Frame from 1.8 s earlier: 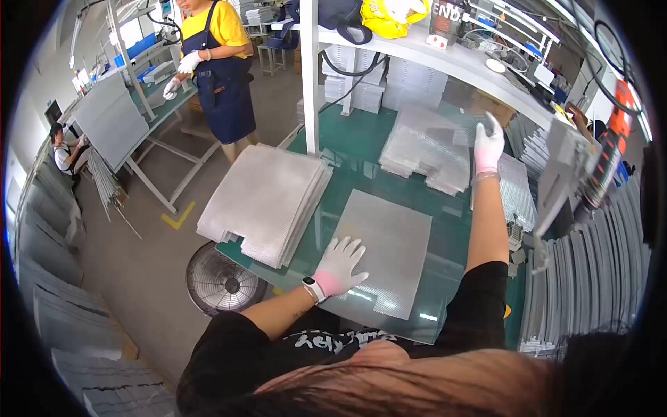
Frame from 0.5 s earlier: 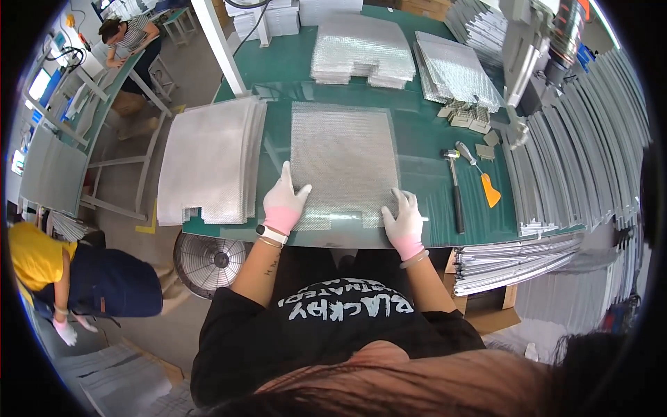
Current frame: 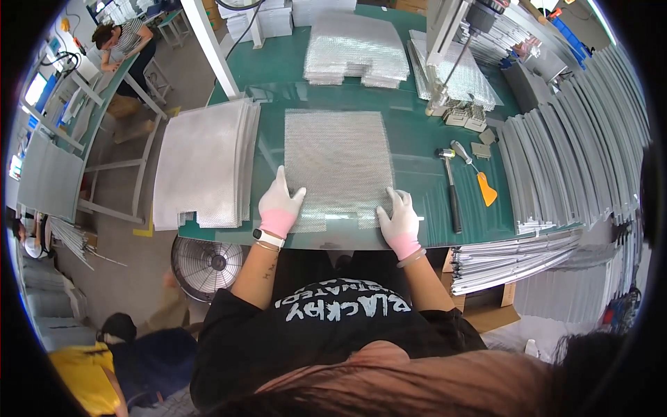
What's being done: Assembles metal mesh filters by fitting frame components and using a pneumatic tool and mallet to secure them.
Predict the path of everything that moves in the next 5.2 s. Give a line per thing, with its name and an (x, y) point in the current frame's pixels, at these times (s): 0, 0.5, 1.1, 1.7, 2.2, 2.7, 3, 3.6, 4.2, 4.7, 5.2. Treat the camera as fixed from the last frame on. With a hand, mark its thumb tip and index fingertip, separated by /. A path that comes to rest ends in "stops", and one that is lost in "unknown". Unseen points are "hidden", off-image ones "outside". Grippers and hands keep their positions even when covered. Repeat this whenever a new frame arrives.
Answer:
shiny coarse metal mesh sheet: (454, 69) (454, 69) (456, 67) (349, 130) (336, 125) (341, 155) (346, 161) (341, 166) (340, 166) (344, 195) (344, 195)
gray-green plastic latch: (480, 150) (480, 150) (480, 150) (480, 150) (480, 150) (480, 150) (480, 150) (480, 150) (487, 153) (491, 154) (343, 267)
left hand: (303, 189)/(280, 166) (305, 190)/(282, 167) (302, 193)/(300, 170) (331, 192)/(324, 169) (299, 197)/(296, 177) (288, 188)/(273, 161) (315, 194)/(296, 165) (313, 196)/(295, 170) (309, 194)/(302, 166) (339, 289)/(342, 283) (327, 251)/(336, 253)
right hand: (380, 209)/(391, 188) (385, 204)/(394, 187) (454, 81)/(479, 81) (359, 221)/(403, 179) (364, 214)/(362, 214) (414, 188)/(421, 156) (391, 198)/(404, 168) (384, 196)/(394, 174) (468, 137)/(478, 135) (486, 153)/(496, 152) (347, 268)/(345, 260)

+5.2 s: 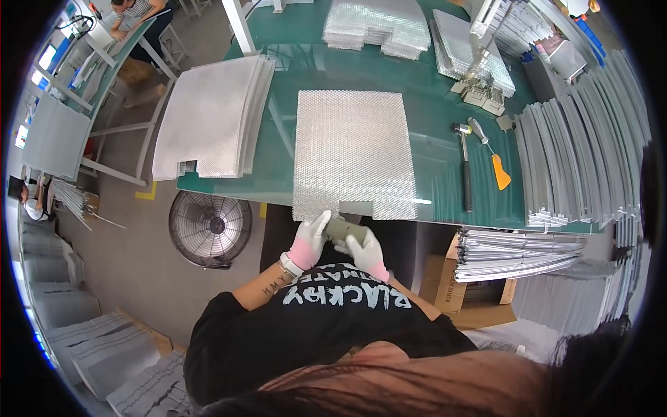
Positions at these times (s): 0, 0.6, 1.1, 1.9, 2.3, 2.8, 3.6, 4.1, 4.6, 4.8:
shiny coarse metal mesh sheet: (353, 152) (353, 152) (353, 152) (363, 172) (359, 175) (356, 184) (356, 130) stops
gray-green plastic latch: (345, 230) (353, 230) (349, 228) (384, 243) (385, 239) (383, 246) (354, 178) stops
long aluminum frame strip: hidden hidden hidden hidden hidden hidden hidden (467, 257) (392, 235) (397, 261)
left hand: (329, 216)/(339, 220) (337, 225)/(344, 231) (337, 224)/(346, 228) (377, 221)/(391, 191) (376, 223)/(387, 198) (374, 232)/(387, 208) (371, 266)/(381, 259) (373, 245)/(376, 235) (277, 200)/(293, 196) (240, 189)/(267, 195)
right hand: (349, 237)/(348, 229) (359, 234)/(358, 230) (374, 222)/(368, 228) (400, 237)/(385, 232) (385, 228)/(377, 235) (391, 230)/(386, 226) (446, 271)/(443, 265) (312, 244)/(316, 237) (416, 233)/(391, 231) (496, 264)/(485, 252)

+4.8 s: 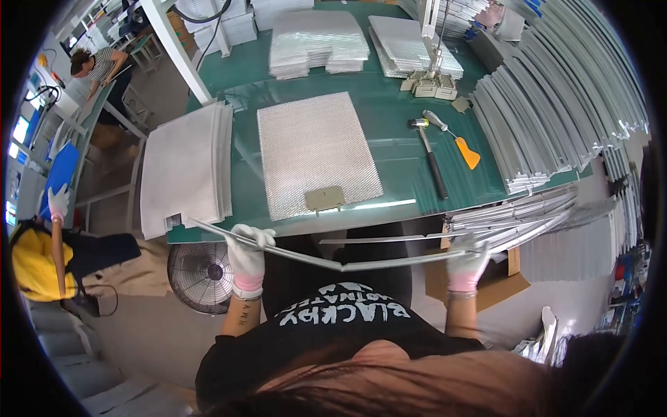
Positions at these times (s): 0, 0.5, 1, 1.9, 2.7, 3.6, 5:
gray-green plastic latch: (324, 198) (324, 198) (324, 198) (299, 212) (302, 213) (302, 211) (309, 204)
long aluminum frame strip: (386, 264) (408, 295) (385, 261) (367, 177) (375, 190) (375, 191) (383, 258)
left hand: (224, 232)/(250, 232) (220, 235)/(244, 235) (246, 234)/(262, 238) (339, 222)/(354, 217) (345, 235)/(362, 233) (343, 215)/(358, 213) (355, 200)/(365, 201)
right hand: (487, 239)/(473, 232) (578, 211)/(573, 201) (434, 102)/(426, 109) (392, 278)/(376, 263) (324, 355)/(309, 331) (360, 338)/(350, 316) (377, 217)/(386, 196)

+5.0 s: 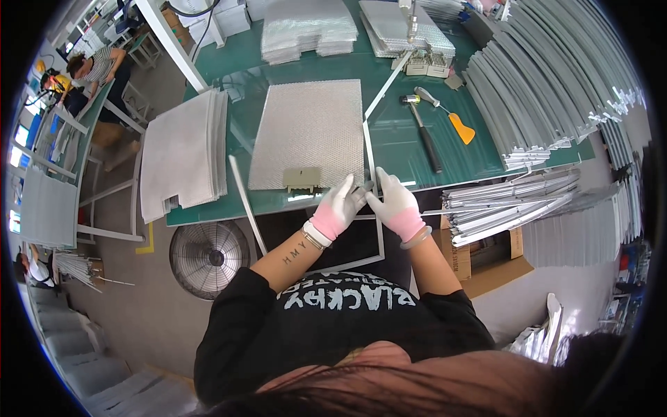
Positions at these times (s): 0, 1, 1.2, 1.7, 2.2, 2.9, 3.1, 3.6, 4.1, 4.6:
shiny coarse metal mesh sheet: (311, 133) (299, 112) (298, 111) (300, 107) (310, 113) (323, 101) (318, 87) (265, 10) outside (294, 35)
gray-green plastic latch: (302, 178) (298, 149) (297, 148) (300, 142) (316, 151) (335, 158) (333, 167) (280, 131) (302, 87) (305, 125)
long aluminum frame strip: (379, 235) (384, 238) (384, 236) (382, 236) (394, 224) (405, 223) (407, 224) (389, 183) (379, 145) (379, 149)
left hand: (349, 175)/(359, 177) (344, 136)/(349, 136) (343, 133)/(348, 133) (346, 130)/(352, 130) (350, 171)/(366, 165) (275, 174)/(265, 145) (260, 183)/(239, 153) (185, 155)/(193, 138) (228, 105)/(226, 98) (226, 117)/(225, 99)
right hand: (372, 193)/(381, 172) (370, 185)/(371, 162) (370, 186)/(371, 163) (370, 188)/(370, 165) (365, 137)/(364, 137) (394, 150)/(385, 144) (399, 158)/(389, 145) (382, 101)/(403, 125) (386, 79)/(390, 82) (388, 87)/(382, 79)

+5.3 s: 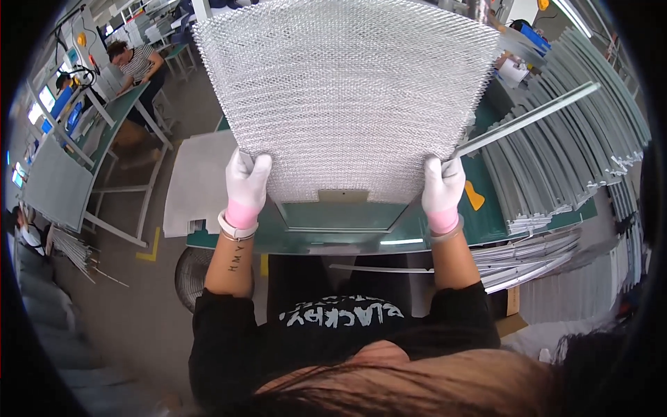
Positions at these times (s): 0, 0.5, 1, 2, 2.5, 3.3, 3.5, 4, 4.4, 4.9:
shiny coarse metal mesh sheet: (344, 109) (343, 136) (343, 148) (334, 186) (348, 271) (346, 196) (335, 179) (340, 174) (344, 184) (343, 283)
gray-green plastic latch: (343, 196) (342, 209) (343, 213) (336, 223) (337, 222) (338, 219) (338, 218) (336, 216) (336, 217) (338, 229)
long aluminum frame strip: (399, 217) (394, 220) (396, 221) (402, 208) (405, 228) (452, 166) (410, 177) (409, 188) (442, 161) (406, 238)
left hand: (267, 156)/(263, 135) (269, 189)/(256, 159) (269, 194)/(262, 175) (242, 166)/(248, 153) (268, 283)/(306, 277) (270, 216)/(270, 200) (268, 162)/(265, 149) (266, 155)/(263, 145) (275, 191)/(268, 177) (296, 252)/(307, 238)
right hand: (428, 155)/(432, 159) (435, 186)/(440, 160) (423, 192)/(423, 168) (425, 154)/(419, 148) (448, 287)/(435, 273) (422, 177)/(427, 170) (377, 209)/(405, 181) (418, 167)/(418, 165) (434, 166)/(433, 161) (454, 295)/(431, 277)

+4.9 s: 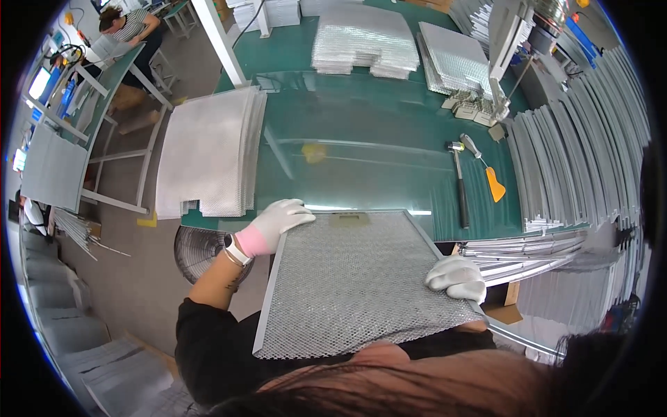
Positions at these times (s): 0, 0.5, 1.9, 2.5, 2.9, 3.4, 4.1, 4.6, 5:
shiny coarse metal mesh sheet: (352, 281) (351, 284) (362, 268) (354, 274) (354, 278) (371, 242) (360, 190) (354, 171) (352, 170)
gray-green plastic latch: (349, 219) (354, 219) (359, 213) (349, 215) (349, 216) (373, 211) (360, 216) (353, 219) (354, 221)
long aluminum frame strip: (424, 236) (422, 237) (430, 227) (422, 229) (422, 231) (442, 212) (483, 173) (446, 179) (439, 183)
left hand: (299, 236)/(311, 220) (337, 224)/(350, 209) (202, 310)/(279, 287) (389, 201)/(390, 196) (390, 206)/(393, 198) (253, 254)/(274, 245) (268, 206)/(260, 191) (255, 152)/(250, 135) (259, 146)/(256, 128)
right hand: (470, 311)/(448, 287) (448, 308)/(444, 291) (445, 282)/(450, 267) (447, 293)/(445, 281) (447, 294)/(446, 280) (447, 237)/(448, 227) (450, 175)/(446, 163) (444, 146)/(519, 109) (456, 152)/(459, 110)

